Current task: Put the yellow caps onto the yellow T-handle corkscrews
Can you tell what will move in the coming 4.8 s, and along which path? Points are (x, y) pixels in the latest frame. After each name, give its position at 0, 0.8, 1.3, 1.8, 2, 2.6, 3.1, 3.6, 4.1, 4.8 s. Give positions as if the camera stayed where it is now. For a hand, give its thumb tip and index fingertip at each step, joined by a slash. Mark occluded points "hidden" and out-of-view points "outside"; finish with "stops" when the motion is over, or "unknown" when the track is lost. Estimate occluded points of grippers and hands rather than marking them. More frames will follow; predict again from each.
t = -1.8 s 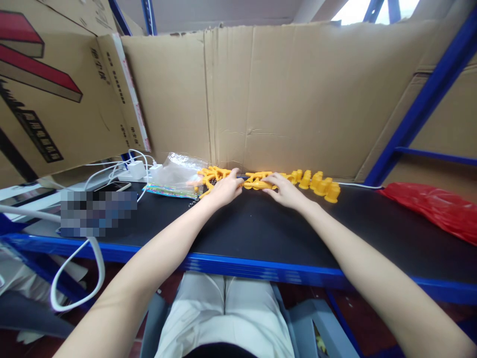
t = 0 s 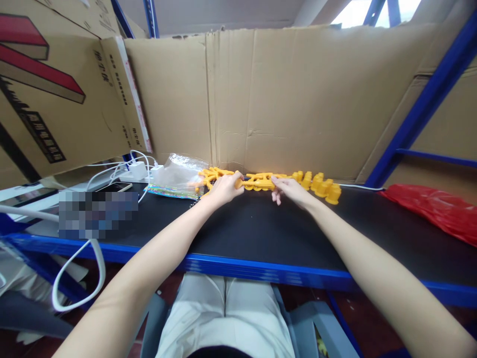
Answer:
yellow T-handle corkscrew: (244, 183) (244, 183) (244, 182) (245, 183) (244, 184) (243, 184) (243, 184) (243, 184) (244, 183) (278, 169)
yellow plastic cap: (263, 184) (263, 184) (262, 182) (262, 183) (261, 184) (259, 183) (260, 183) (261, 183) (261, 183) (288, 172)
left hand: (240, 187)/(242, 180) (239, 187)/(241, 180) (238, 187)/(240, 181) (241, 187)/(242, 180) (241, 187)/(241, 181) (245, 188)/(241, 182) (246, 190)/(241, 183) (245, 192)/(240, 183) (246, 191)/(241, 183) (242, 192)/(240, 190)
right hand: (270, 178)/(270, 191) (269, 181)/(271, 191) (268, 181)/(265, 182) (269, 178)/(269, 190) (268, 177)/(267, 189) (264, 182)/(263, 182) (264, 185)/(263, 179) (266, 183)/(265, 184) (267, 181)/(268, 184) (285, 176)/(283, 167)

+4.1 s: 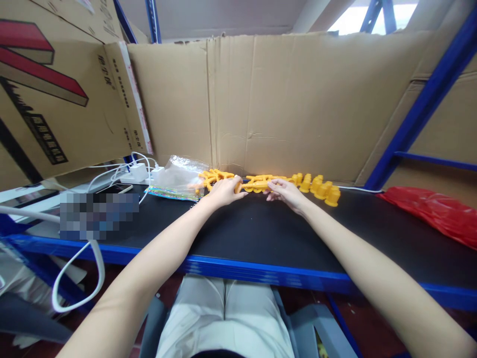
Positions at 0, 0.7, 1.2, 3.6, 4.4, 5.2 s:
yellow T-handle corkscrew: (244, 185) (278, 171) hidden hidden hidden hidden
yellow plastic cap: (261, 185) (288, 174) hidden hidden hidden hidden
yellow plastic cap: hidden hidden hidden (314, 198) (272, 197) (261, 200)
left hand: (246, 193)/(241, 185) (242, 194)/(240, 192) (225, 189)/(230, 189) (243, 188)/(238, 190) (244, 204)/(238, 204) (245, 202)/(242, 201)
right hand: (266, 183)/(267, 186) (285, 178)/(283, 169) (281, 187)/(277, 172) (312, 192)/(315, 191) (270, 202)/(276, 200) (264, 203)/(258, 197)

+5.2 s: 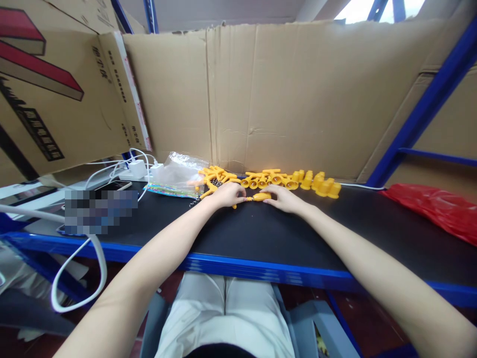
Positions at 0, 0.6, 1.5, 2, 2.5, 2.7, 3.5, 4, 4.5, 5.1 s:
yellow T-handle corkscrew: (244, 200) (245, 195) (239, 183) stops
yellow plastic cap: (262, 197) (264, 192) (257, 180) (262, 185) stops
left hand: (246, 199)/(243, 199) (242, 201)/(241, 191) (236, 188)/(236, 183) (238, 188)/(239, 184) (238, 187)/(239, 181) (237, 187)/(237, 181) (243, 187)/(239, 180) stops
right hand: (265, 200)/(259, 195) (266, 196)/(262, 190) (261, 184)/(255, 178) (262, 189)/(257, 180) (265, 178)/(265, 186) (263, 183)/(262, 179) (264, 184)/(262, 175) (264, 182)/(263, 178) (265, 181)/(264, 181) (265, 180)/(264, 184)

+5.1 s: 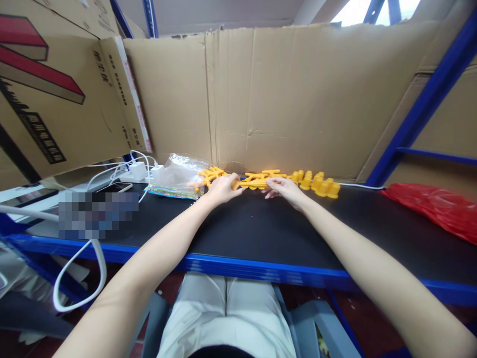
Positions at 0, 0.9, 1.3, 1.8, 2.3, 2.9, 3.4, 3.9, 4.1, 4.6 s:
yellow T-handle corkscrew: (242, 184) (276, 165) (263, 167) (264, 171) hidden hidden hidden hidden hidden hidden
yellow plastic cap: (259, 183) (288, 172) (269, 174) hidden hidden hidden hidden hidden hidden hidden
yellow T-handle corkscrew: hidden hidden hidden hidden hidden hidden hidden (224, 188) (225, 191) (232, 198)
yellow plastic cap: hidden hidden hidden hidden hidden hidden hidden (336, 182) (330, 185) (293, 194)
left hand: (243, 189)/(239, 182) (230, 192)/(231, 186) (229, 194)/(231, 194) (230, 192)/(227, 188) (224, 190)/(223, 188) (221, 188)/(221, 183) unknown
right hand: (265, 180)/(263, 184) (283, 176)/(285, 168) (270, 177)/(267, 171) (267, 186)/(262, 175) (287, 160)/(291, 148) (309, 174)/(309, 168) (315, 173)/(316, 168) (335, 181)/(336, 175) (329, 188)/(325, 181) (289, 193)/(293, 192)

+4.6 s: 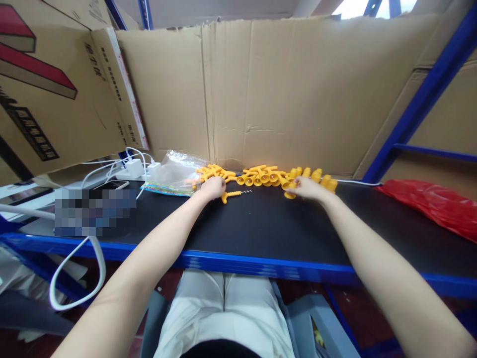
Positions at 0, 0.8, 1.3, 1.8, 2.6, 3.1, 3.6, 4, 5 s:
yellow T-handle corkscrew: (230, 195) (239, 189) (238, 186) (242, 184) (242, 183) (242, 181) (242, 182) (242, 182) (254, 168)
yellow plastic cap: (291, 191) (270, 188) (271, 185) (263, 183) (262, 182) (261, 179) (261, 180) (261, 180) (274, 170)
left hand: (226, 187)/(225, 190) (234, 193)/(236, 189) (233, 191)/(235, 189) (237, 189)/(239, 183) (237, 188)/(239, 181) (238, 185)/(238, 179) (243, 187)/(240, 179) (243, 187)/(240, 181) (240, 180)/(239, 164)
right hand: (287, 190)/(291, 189) (271, 193)/(266, 187) (271, 190)/(267, 183) (265, 188)/(259, 181) (265, 189)/(262, 176) (266, 182)/(264, 171) (265, 181)/(263, 176) (265, 184)/(264, 176) (275, 172)/(279, 168)

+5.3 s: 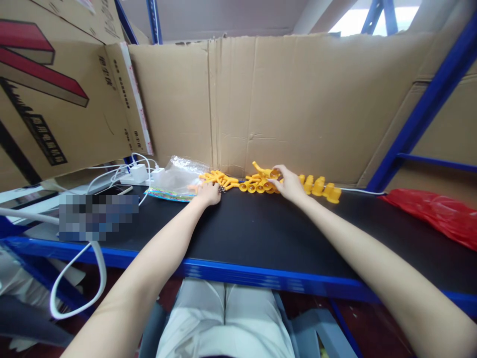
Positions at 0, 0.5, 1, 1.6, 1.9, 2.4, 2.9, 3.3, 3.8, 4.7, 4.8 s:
yellow T-handle corkscrew: hidden hidden hidden (211, 178) (228, 194) (235, 200) (236, 200) (234, 199) (236, 199) (242, 194) (243, 194)
yellow plastic cap: hidden hidden hidden hidden hidden hidden hidden hidden (309, 194) (279, 201) (278, 198)
left hand: (221, 193)/(219, 188) (223, 193)/(223, 187) (221, 191)/(223, 190) (213, 168)/(214, 170) (237, 178)/(234, 182) (245, 200)/(241, 201) (238, 199)/(241, 198) (227, 201)/(232, 201) (230, 202)/(231, 201) (236, 199)/(239, 193) (236, 199)/(239, 193)
right hand: (270, 179)/(272, 171) (260, 184)/(255, 180) (262, 187)/(253, 176) (263, 189)/(255, 175) (259, 187)/(257, 175) (254, 187)/(253, 177) (294, 166)/(295, 158) (306, 192)/(306, 185) (311, 187)/(311, 183) (276, 205)/(277, 199) (274, 208)/(276, 200)

